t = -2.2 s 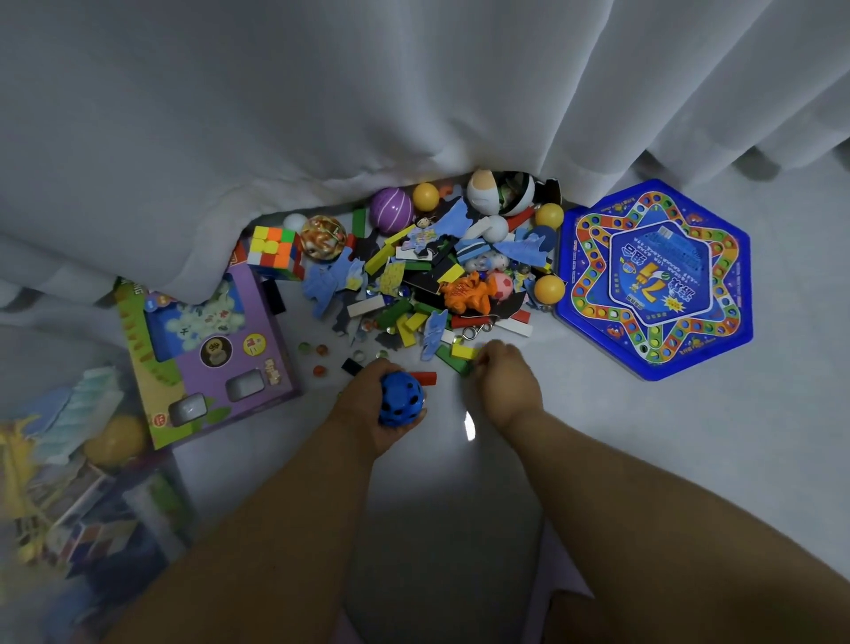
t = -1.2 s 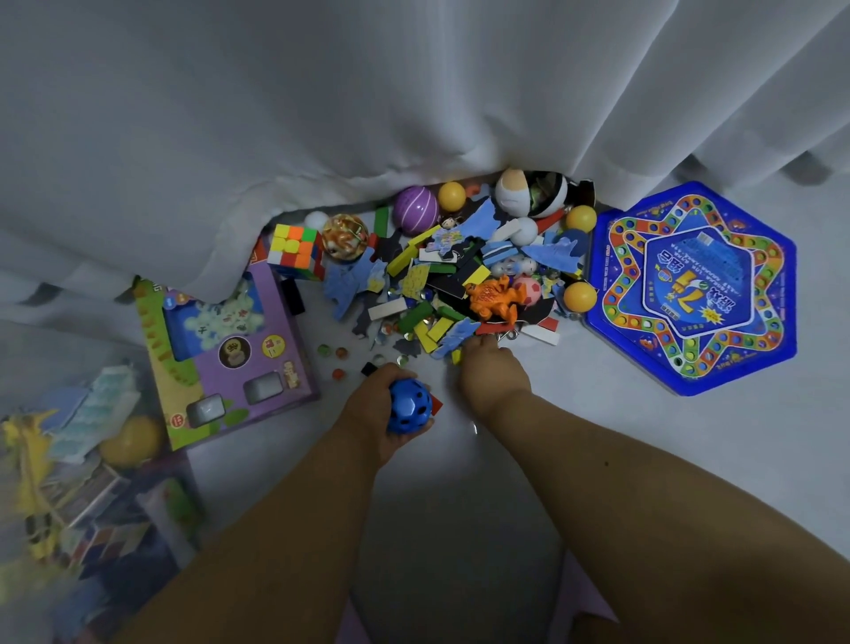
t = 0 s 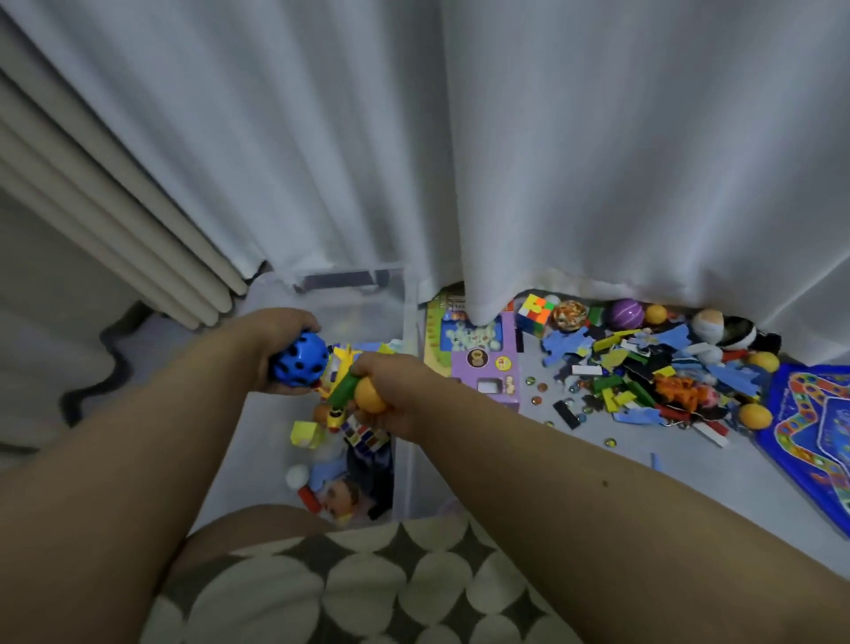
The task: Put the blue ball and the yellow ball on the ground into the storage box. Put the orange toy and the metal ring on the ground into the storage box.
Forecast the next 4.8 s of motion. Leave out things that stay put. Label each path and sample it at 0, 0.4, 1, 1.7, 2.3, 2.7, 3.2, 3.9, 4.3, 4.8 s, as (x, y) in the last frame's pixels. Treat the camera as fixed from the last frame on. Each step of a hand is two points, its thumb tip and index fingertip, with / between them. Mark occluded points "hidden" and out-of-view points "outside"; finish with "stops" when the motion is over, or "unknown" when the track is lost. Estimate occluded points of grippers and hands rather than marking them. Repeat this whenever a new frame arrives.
blue ball with holes: (300, 360) (367, 450) stops
yellow ball: (371, 394) (335, 341) stops
orange animal toy: (681, 392) (681, 392) (681, 392) (681, 392) (681, 392) (659, 385) (656, 383) (633, 392) (570, 412) (570, 480)
blue puzzle piece with dark back: (655, 462) (655, 462) (655, 462) (654, 464) (615, 433) (608, 420) (638, 417) (620, 431) stops
left hand: (324, 330)/(317, 352) (325, 329)/(315, 346) (567, 327)/(560, 334) (608, 412)/(613, 428) (611, 422)/(625, 421) (608, 404)/(624, 409) (622, 408)/(595, 377) (643, 374)/(647, 376) (579, 396)/(584, 399) (583, 462)/(582, 463)
right hand: (351, 372)/(351, 380) (364, 367)/(368, 359) (664, 403)/(658, 404) (659, 471)/(661, 465) (635, 428)/(629, 421) (659, 412)/(665, 370) (660, 395)/(659, 368) (702, 396)/(706, 382) (748, 469)/(756, 466) (602, 448)/(606, 426)

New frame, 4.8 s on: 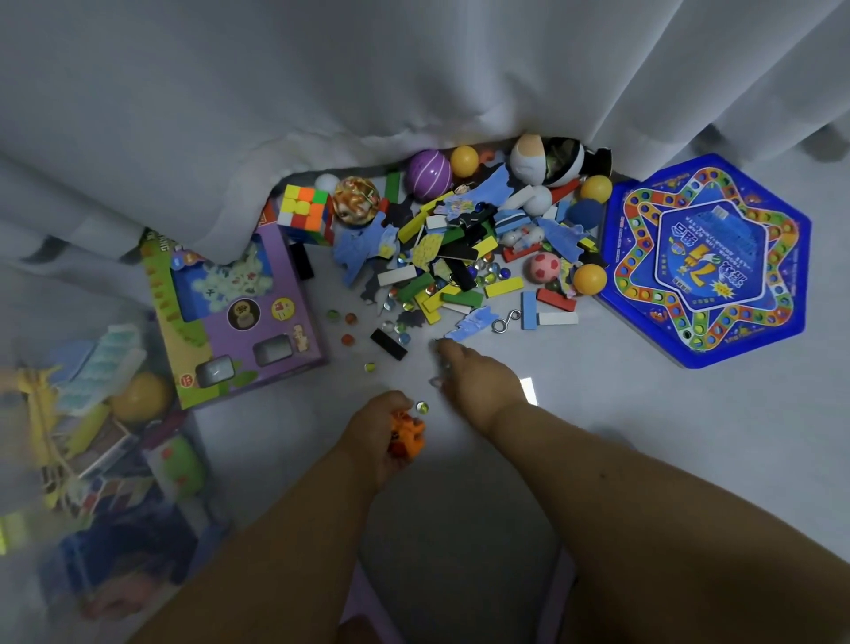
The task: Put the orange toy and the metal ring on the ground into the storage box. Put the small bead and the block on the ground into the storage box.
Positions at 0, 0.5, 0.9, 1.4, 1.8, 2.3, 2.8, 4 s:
orange animal toy: (406, 434) (412, 410) (386, 407) (373, 407) (313, 333) outside outside outside
metal ring: hidden hidden hidden hidden (371, 366) outside hidden hidden
left hand: (416, 405)/(414, 410) (417, 381)/(424, 387) (392, 378)/(400, 378) (375, 379)/(369, 379) (301, 322)/(309, 322) outside outside (354, 342)/(337, 310)
right hand: (436, 374)/(439, 340) (436, 388)/(436, 373) (423, 378)/(417, 360) (436, 362)/(433, 355) (364, 343)/(366, 351) outside (72, 349)/(35, 412) (408, 335)/(393, 306)

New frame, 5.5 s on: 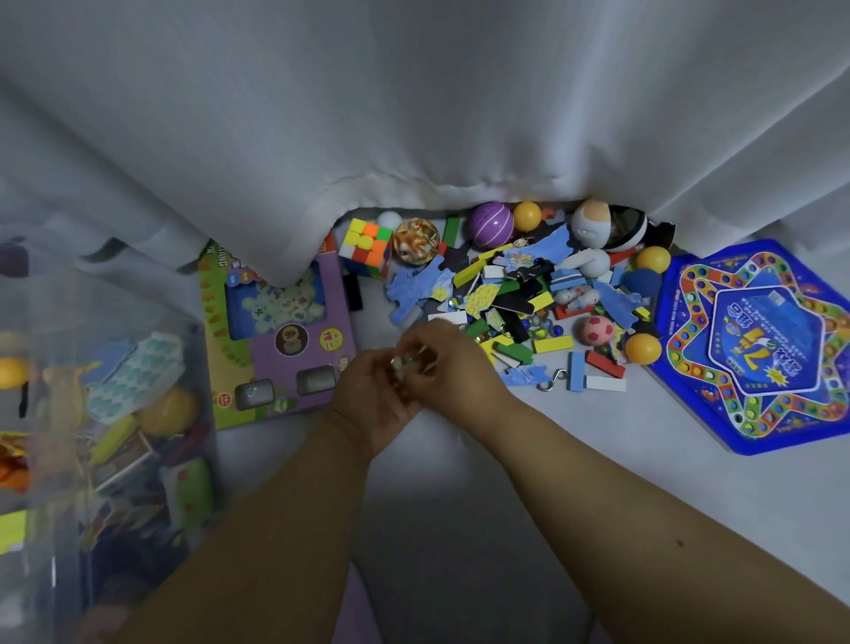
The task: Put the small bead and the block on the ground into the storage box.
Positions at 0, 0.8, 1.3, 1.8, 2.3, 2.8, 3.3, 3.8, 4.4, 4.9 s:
handful of glass marbles: (400, 368) (365, 381) (377, 386) (385, 388) (385, 394) (388, 386) (403, 368) (408, 382) stops
green block: (468, 336) (468, 336) (468, 336) (468, 336) hidden hidden hidden (414, 375) stops
handful of yellow blocks and puzzle pieces: hidden hidden hidden hidden hidden hidden hidden (537, 285) (537, 285) (515, 274)
left hand: (396, 354)/(419, 352) (356, 352)/(377, 360) (370, 356)/(384, 367) (387, 351)/(415, 346) (385, 361)/(398, 370) (384, 353)/(402, 357) (408, 331)/(425, 327) (406, 341)/(430, 347) stops
right hand: (401, 369)/(397, 354) (413, 369)/(416, 370) (435, 351)/(422, 323) (389, 383)/(390, 374) (441, 345)/(424, 318) (449, 347)/(416, 310) (398, 356)/(393, 344) (475, 356)/(496, 292) (501, 329)/(484, 290) (512, 312)/(490, 278)

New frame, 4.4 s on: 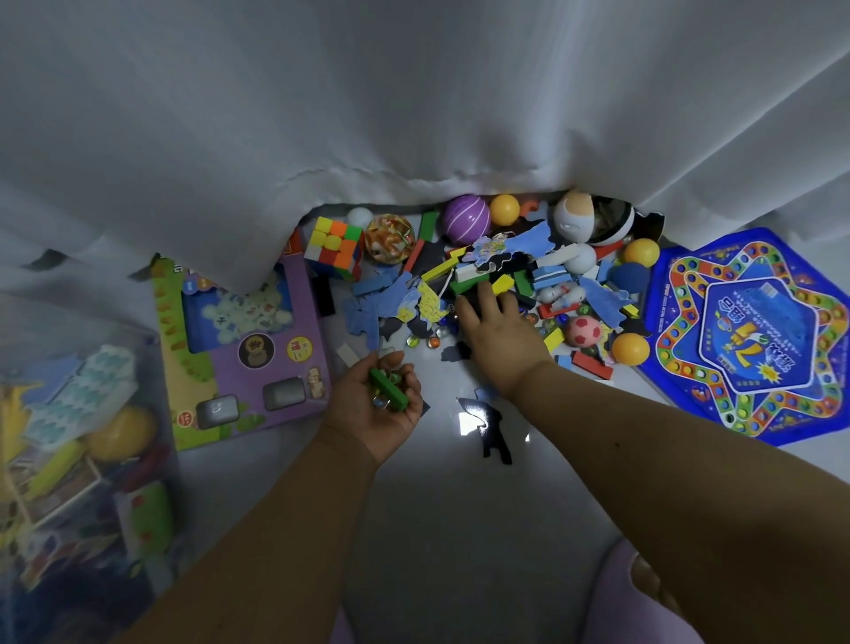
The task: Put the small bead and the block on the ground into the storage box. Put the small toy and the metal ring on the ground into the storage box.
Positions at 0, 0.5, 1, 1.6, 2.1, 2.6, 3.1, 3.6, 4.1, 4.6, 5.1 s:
handful of glass marbles: (382, 394) (381, 395) (374, 385) outside outside hidden hidden hidden hidden hidden hidden
green block: (389, 388) (389, 387) (382, 379) outside outside hidden hidden hidden hidden hidden hidden
handful of yellow blocks and puzzle pieces: (502, 284) (491, 277) (500, 297) (133, 326) (115, 573) stops
left hand: (384, 351)/(404, 357) (382, 349)/(403, 356) (374, 335)/(403, 344) outside outside outside (363, 388)/(365, 374) (420, 381)/(425, 332) (425, 349)/(431, 324) (428, 365)/(447, 366) (435, 343)/(428, 346)
right hand: (482, 332)/(464, 290) (493, 313)/(470, 277) (484, 288)/(488, 265) outside outside (171, 388)/(139, 434) (579, 373)/(570, 391) (492, 368)/(484, 341) (482, 353)/(467, 326) (453, 362)/(445, 347) (487, 341)/(480, 319)

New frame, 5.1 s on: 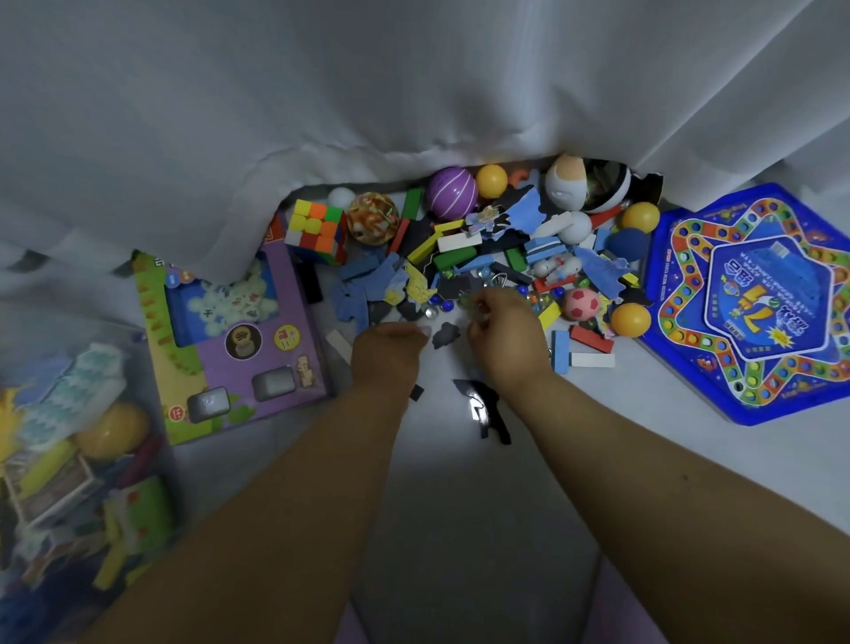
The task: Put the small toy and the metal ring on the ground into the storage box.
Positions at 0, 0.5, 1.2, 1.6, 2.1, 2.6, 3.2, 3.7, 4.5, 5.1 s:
handful of blue and clear marbles: hidden hidden hidden (426, 317) (424, 341) (434, 358) (435, 358) (427, 352) (420, 363) (418, 355)
left hand: (427, 325)/(420, 328) (434, 311)/(422, 325) (404, 326)/(404, 313) (406, 318)/(423, 315) (415, 302)/(440, 316) (432, 322)/(458, 337) (433, 323)/(456, 335) (422, 312)/(448, 311) (408, 324)/(436, 327) (410, 315)/(433, 323)
right hand: (480, 320)/(472, 298) (468, 307)/(460, 284) (439, 311)/(421, 281) (431, 322)/(424, 306) (510, 292)/(498, 277) (515, 308)/(508, 276) (512, 307)/(497, 273) (452, 318)/(450, 305) (513, 321)/(501, 298) (509, 308)/(503, 283)

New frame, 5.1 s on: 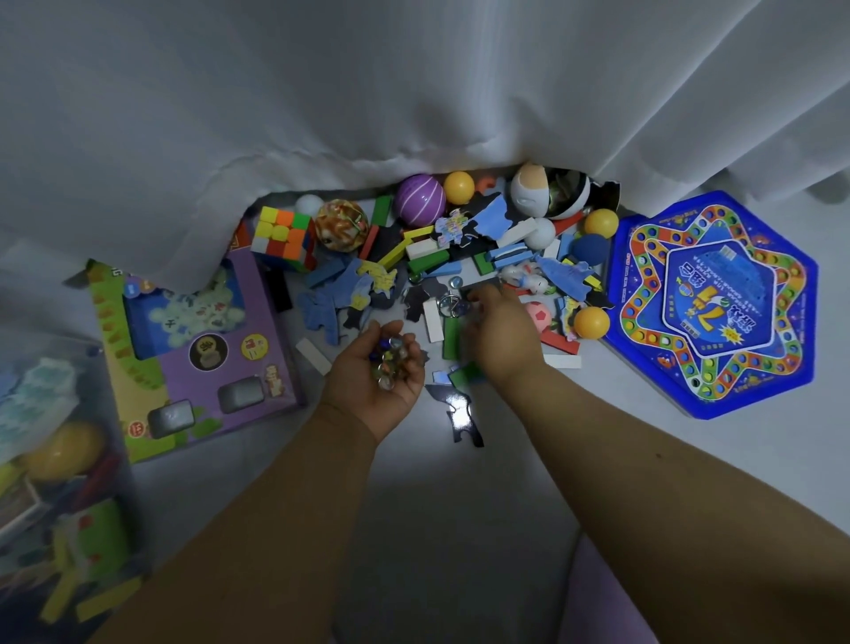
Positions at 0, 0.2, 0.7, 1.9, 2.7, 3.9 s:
handful of blue and clear marbles: (389, 361) (387, 357) (388, 348) (381, 353) (382, 344) (424, 354)
left hand: (380, 321)/(403, 328) (376, 319)/(404, 322) (372, 315)/(404, 315) (366, 321)/(391, 317) (378, 304)/(403, 300) (416, 315)/(446, 316)
right hand: (479, 313)/(473, 287) (466, 314)/(461, 294) (455, 306)/(453, 302) (448, 285)/(442, 272) (417, 338)/(404, 316) (585, 304)/(592, 286)

